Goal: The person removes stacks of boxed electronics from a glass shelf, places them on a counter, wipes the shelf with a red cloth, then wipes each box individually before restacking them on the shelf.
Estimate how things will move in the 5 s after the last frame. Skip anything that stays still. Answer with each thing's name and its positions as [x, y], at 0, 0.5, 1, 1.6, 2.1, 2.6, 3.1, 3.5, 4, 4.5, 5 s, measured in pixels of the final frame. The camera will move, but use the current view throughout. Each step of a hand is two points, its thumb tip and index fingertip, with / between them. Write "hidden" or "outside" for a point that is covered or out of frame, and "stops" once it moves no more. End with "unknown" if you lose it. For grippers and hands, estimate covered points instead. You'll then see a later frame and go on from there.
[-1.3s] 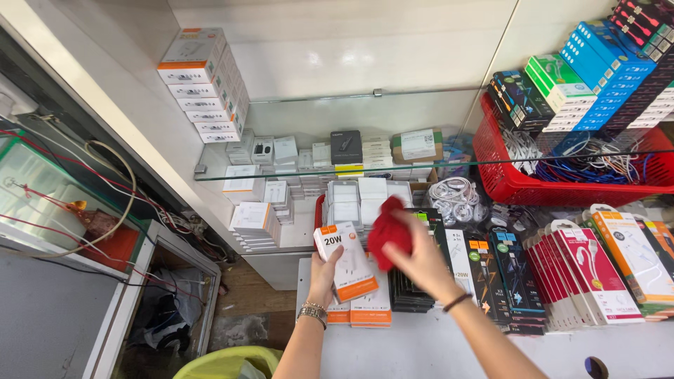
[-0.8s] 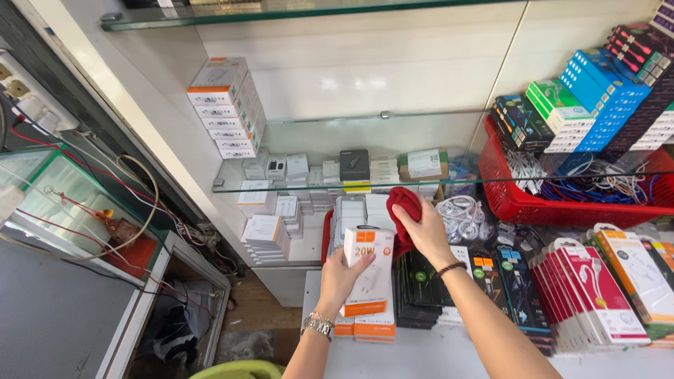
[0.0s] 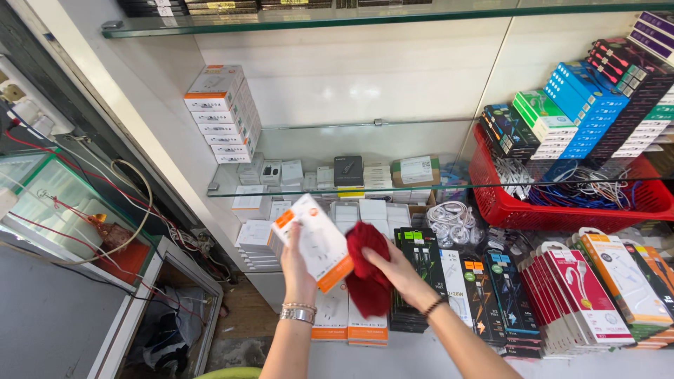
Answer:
red cloth: [368, 268] [382, 222] [352, 265] [360, 290] [360, 290] [360, 290] [361, 307] [365, 253] [386, 251] [353, 277] [362, 224]
white and orange 20W charger box: [314, 242] [344, 256] [298, 240] [281, 192] [210, 75] stops
white and orange 20W charger box: [368, 319] [368, 319] [368, 319] [368, 319] [368, 319] [368, 319] [368, 319] [368, 319] [378, 304] [358, 268] [347, 247]
left hand: [293, 225]/[303, 220] [320, 243]/[340, 235] [275, 233]/[283, 235] [266, 173]/[256, 168] [224, 128]/[204, 96] [240, 140]/[222, 109] [323, 229]/[324, 226] [343, 271]/[333, 272] [381, 293]/[345, 278] [326, 249]/[355, 254] [359, 262]/[341, 251]
right hand: [367, 249]/[366, 233] [386, 216]/[388, 208] [360, 269]/[362, 253] [305, 211]/[302, 208] [234, 89]/[251, 81] [254, 112]/[251, 111] [338, 288]/[351, 258] [369, 264]/[375, 242] [385, 258]/[393, 237] [342, 311]/[342, 269] [363, 224]/[368, 213]

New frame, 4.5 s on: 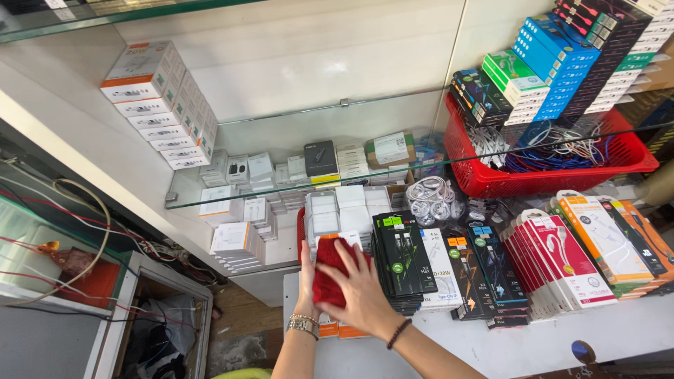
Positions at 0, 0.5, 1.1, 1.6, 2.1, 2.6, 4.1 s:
red cloth: [332, 272] [335, 215] [324, 228] [320, 237] [321, 268] [339, 293] [339, 293]
white and orange 20W charger box: [335, 263] [318, 245] [294, 252] [280, 252] [259, 249] [264, 223] [141, 64]
left hand: [303, 244]/[335, 243] [338, 254]/[318, 244] [286, 226]/[291, 223] [257, 242]/[276, 230] [231, 252]/[250, 235] [239, 198]/[237, 199] [299, 223]/[297, 219]
right hand: [325, 307]/[321, 264] [336, 215]/[341, 201] [322, 236]/[327, 219] [323, 250]/[332, 222] [324, 279]/[331, 254] [293, 237]/[293, 214] [320, 221]/[328, 215]

